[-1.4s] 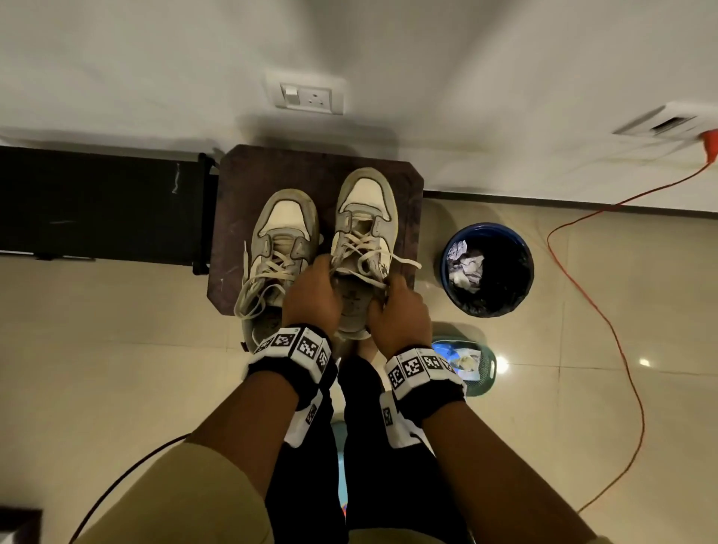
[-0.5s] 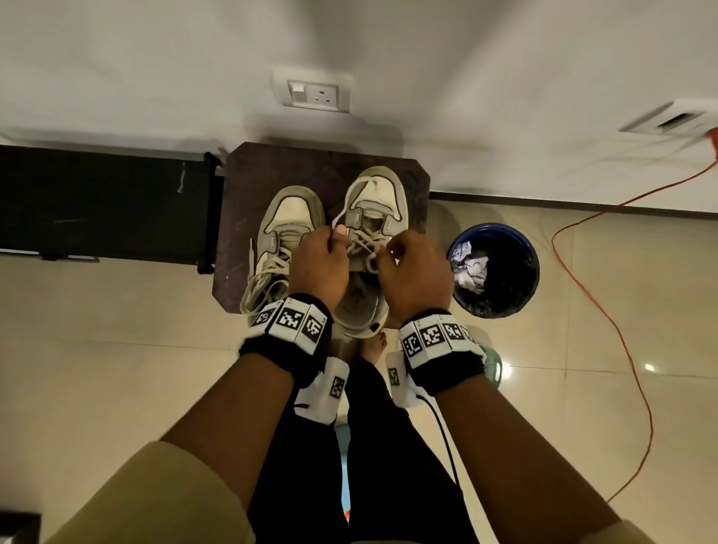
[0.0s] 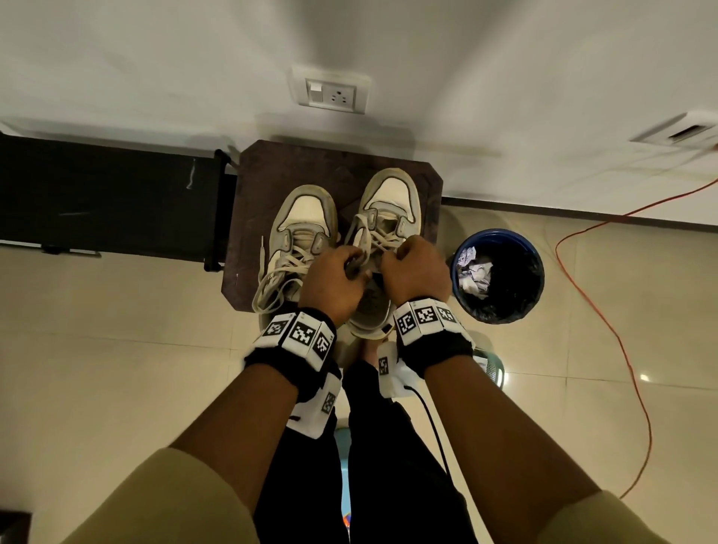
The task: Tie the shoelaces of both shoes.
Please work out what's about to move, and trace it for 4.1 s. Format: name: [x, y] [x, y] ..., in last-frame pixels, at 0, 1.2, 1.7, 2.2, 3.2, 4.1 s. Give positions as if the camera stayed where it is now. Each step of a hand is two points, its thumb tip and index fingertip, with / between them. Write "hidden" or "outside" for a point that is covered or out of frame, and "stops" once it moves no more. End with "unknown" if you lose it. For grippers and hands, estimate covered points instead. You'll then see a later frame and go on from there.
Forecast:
left hand: [366, 269]/[363, 251] [366, 242]/[360, 245] [404, 233]/[414, 219] [377, 233]/[392, 219] [372, 242]/[377, 212] [325, 253]/[334, 225]
right hand: [389, 250]/[396, 254] [415, 247]/[404, 253] [387, 248]/[379, 253] [397, 226]/[387, 241] [403, 233]/[401, 240] [428, 262]/[424, 261]

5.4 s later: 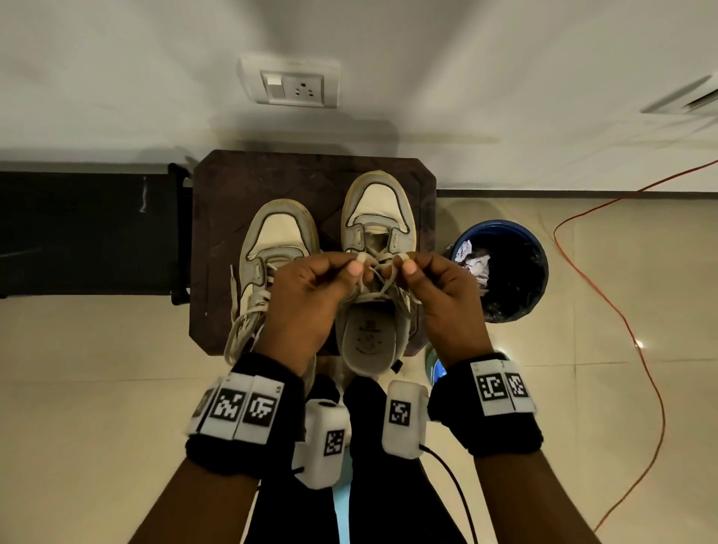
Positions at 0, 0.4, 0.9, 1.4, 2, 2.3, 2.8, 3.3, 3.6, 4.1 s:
left hand: [355, 263]/[367, 261] [384, 272]/[394, 256] [389, 268]/[395, 256] [376, 279]/[386, 252] [389, 290]/[362, 284] [342, 271]/[335, 282] [341, 267]/[328, 276] [365, 334]/[369, 319] [365, 319]/[360, 303] [368, 318]/[372, 301]
right hand: [406, 260]/[392, 262] [396, 270]/[391, 244] [399, 262]/[393, 259] [386, 266]/[384, 267] [385, 270]/[385, 271] [407, 271]/[409, 284] [411, 275]/[411, 284] [388, 338]/[388, 335] [354, 378]/[357, 364] [366, 371]/[359, 360]

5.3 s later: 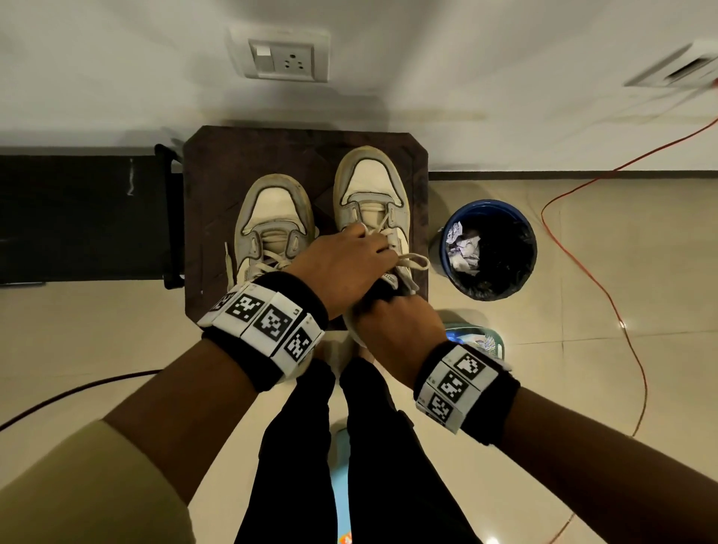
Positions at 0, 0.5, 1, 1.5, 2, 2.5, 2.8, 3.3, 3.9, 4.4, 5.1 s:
grey and white sneaker (left foot): [271, 265] [271, 265] [271, 265] [271, 265] [269, 277] [252, 282] [263, 279] [271, 278] [252, 289] [259, 289] [262, 290]
left hand: [376, 261]/[394, 251] [372, 262]/[391, 249] [364, 274]/[377, 260] [236, 337]/[239, 323] [231, 305]/[240, 324] [218, 256]/[237, 255] [239, 253]/[252, 240] [255, 285]/[264, 279] [169, 216]/[207, 237] [237, 272]/[256, 290] [233, 262]/[242, 232]
right hand: [364, 319]/[377, 335] [367, 345]/[373, 337] [353, 344]/[370, 336] [358, 306]/[360, 301] [279, 305]/[277, 279] [248, 314]/[249, 289] [285, 252]/[288, 272] [323, 245]/[305, 263] [286, 258]/[270, 243] [265, 234]/[266, 256] [267, 245]/[259, 254]

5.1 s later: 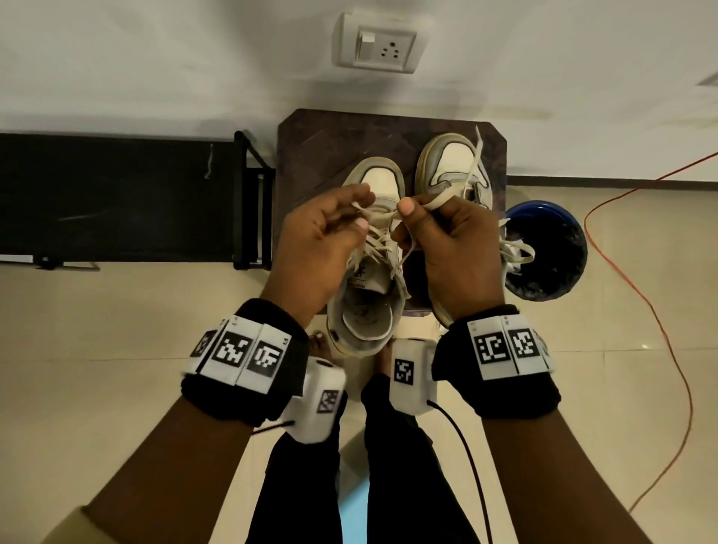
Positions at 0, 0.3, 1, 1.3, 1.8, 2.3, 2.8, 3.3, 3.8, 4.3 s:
grey and white sneaker (left foot): [370, 255] [369, 253] [371, 248] [370, 249] [372, 246] [372, 243] stops
left hand: [361, 219]/[371, 190] [264, 187]/[278, 170] [286, 246]/[294, 220] [351, 257]/[349, 256] [341, 257]/[339, 267] [366, 223]/[371, 224] [396, 239]/[384, 211] [379, 216]/[389, 220] [377, 243]/[382, 216] [366, 242]/[339, 256]
right hand: [404, 199]/[395, 208] [432, 205]/[424, 229] [424, 267]/[421, 247] [402, 265]/[398, 264] [409, 254]/[410, 260] [405, 217]/[389, 219] [393, 238]/[393, 222] [395, 220]/[390, 228] [384, 237]/[386, 235] [414, 235]/[417, 244]

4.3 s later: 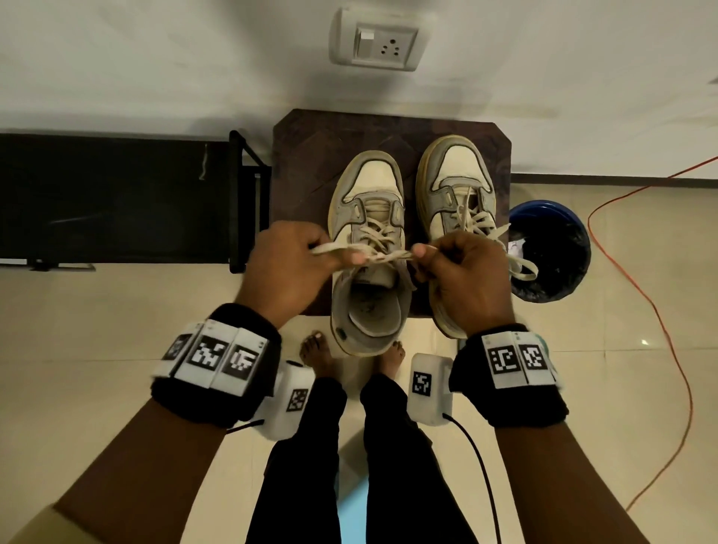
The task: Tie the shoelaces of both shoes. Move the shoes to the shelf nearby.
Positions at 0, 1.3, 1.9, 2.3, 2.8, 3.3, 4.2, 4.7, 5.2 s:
grey and white sneaker (right foot): [461, 230] [461, 230] [461, 230] [461, 230] [461, 230] [461, 230] [464, 239] [454, 270] [295, 310]
grey and white sneaker (left foot): [369, 251] [372, 246] [375, 244] [376, 242] [374, 242] [372, 247] [379, 251] [377, 282] [137, 358]
left hand: [364, 254]/[336, 268] [384, 280]/[374, 278] [398, 263]/[386, 252] [400, 267]/[386, 255] [400, 270]/[387, 265] [390, 277]/[396, 262] [402, 352]/[393, 330] [374, 372]/[374, 357] [150, 487]/[167, 462]
right hand: [415, 245]/[418, 255] [368, 342]/[361, 327] [369, 319]/[376, 326] [371, 326]/[381, 324] [366, 319]/[379, 313] [373, 350]/[386, 337] [465, 348]/[458, 312] [455, 366]/[450, 350] [257, 478]/[267, 453]

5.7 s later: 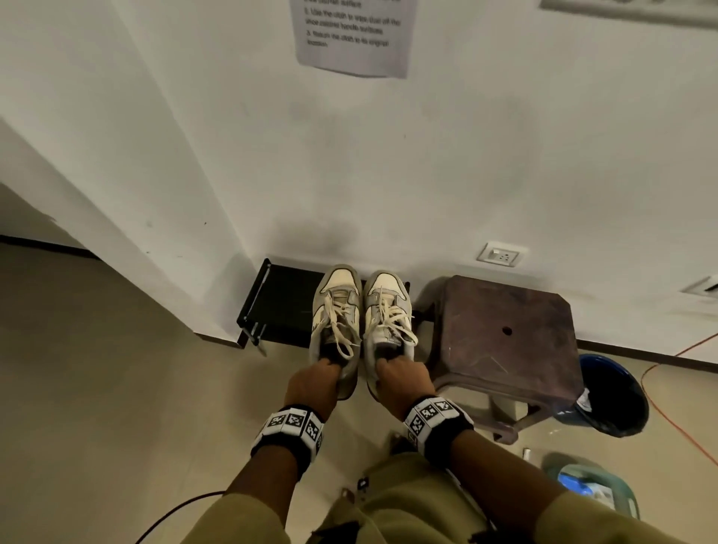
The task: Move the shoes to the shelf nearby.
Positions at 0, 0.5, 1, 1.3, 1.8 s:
grey and white sneaker (right foot): [388, 331] [351, 300] [349, 284] [348, 289] [346, 291]
grey and white sneaker (left foot): [335, 329] [305, 297] [311, 285] [315, 289] [314, 291]
left hand: [336, 378]/[338, 380] [296, 336]/[297, 338] [307, 322]/[304, 322] [297, 338]/[299, 328] [301, 324]/[305, 321]
right hand: [381, 376]/[384, 373] [338, 332]/[342, 333] [337, 314]/[338, 314] [338, 314]/[339, 314] [334, 322]/[335, 320]

